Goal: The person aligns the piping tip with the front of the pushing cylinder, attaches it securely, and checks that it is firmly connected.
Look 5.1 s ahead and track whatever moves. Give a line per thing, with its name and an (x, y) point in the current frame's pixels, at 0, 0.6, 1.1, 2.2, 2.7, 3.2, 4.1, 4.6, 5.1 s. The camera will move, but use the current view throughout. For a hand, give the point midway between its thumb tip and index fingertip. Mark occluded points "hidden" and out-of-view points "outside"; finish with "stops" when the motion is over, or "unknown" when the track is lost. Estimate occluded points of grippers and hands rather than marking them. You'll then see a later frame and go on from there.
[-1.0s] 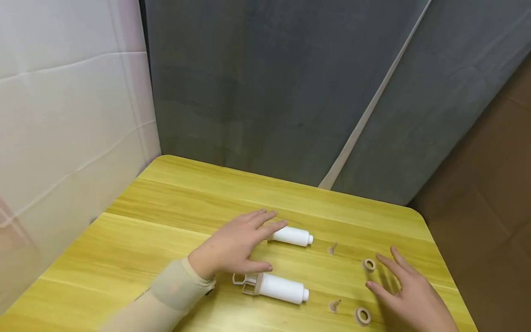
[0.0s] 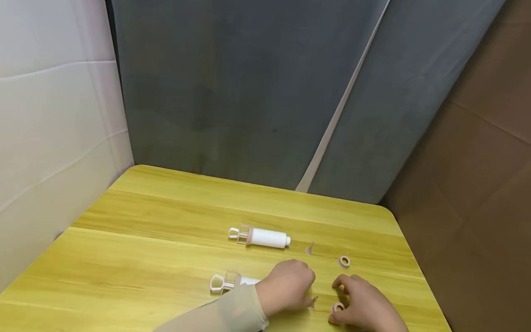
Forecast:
beige piping tip: (313, 302) hidden hidden (325, 276) (334, 279) (339, 280) (339, 283) (343, 277) (342, 275)
beige coupler ring: (338, 308) (338, 307) (338, 307) (334, 278) (331, 276) (332, 278) (332, 276) (333, 273) (334, 269)
left hand: (296, 294) (302, 295) (302, 293) (312, 272) (314, 271) (313, 273) (318, 274) (319, 271) (316, 265)
right hand: (319, 301) (322, 307) (322, 310) (319, 278) (318, 277) (317, 277) (320, 277) (319, 274) (321, 269)

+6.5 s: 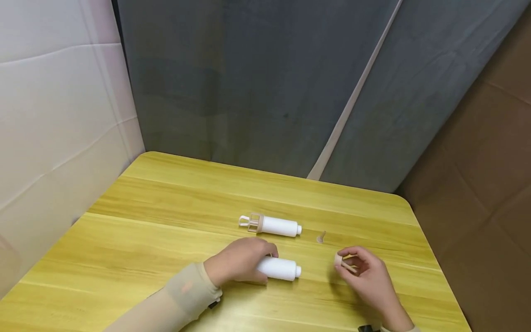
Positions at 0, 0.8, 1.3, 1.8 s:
white pushing cylinder with plunger: (274, 267) (287, 266) stops
beige piping tip: (348, 267) (328, 272) stops
beige coupler ring: (339, 261) (318, 271) stops
left hand: (260, 268) (276, 265) stops
right hand: (323, 260) (305, 270) (306, 271) (306, 267)

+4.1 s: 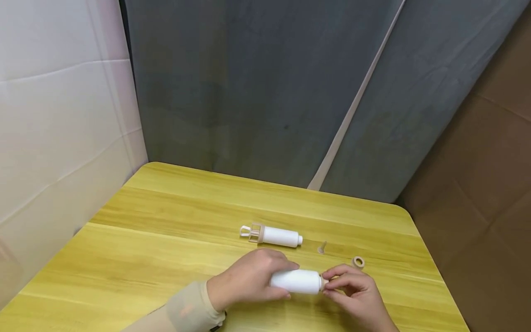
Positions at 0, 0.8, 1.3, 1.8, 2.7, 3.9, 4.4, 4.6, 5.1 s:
right hand: (314, 290) (309, 277) (308, 283) (310, 275) (312, 286) (309, 282) (312, 274) stops

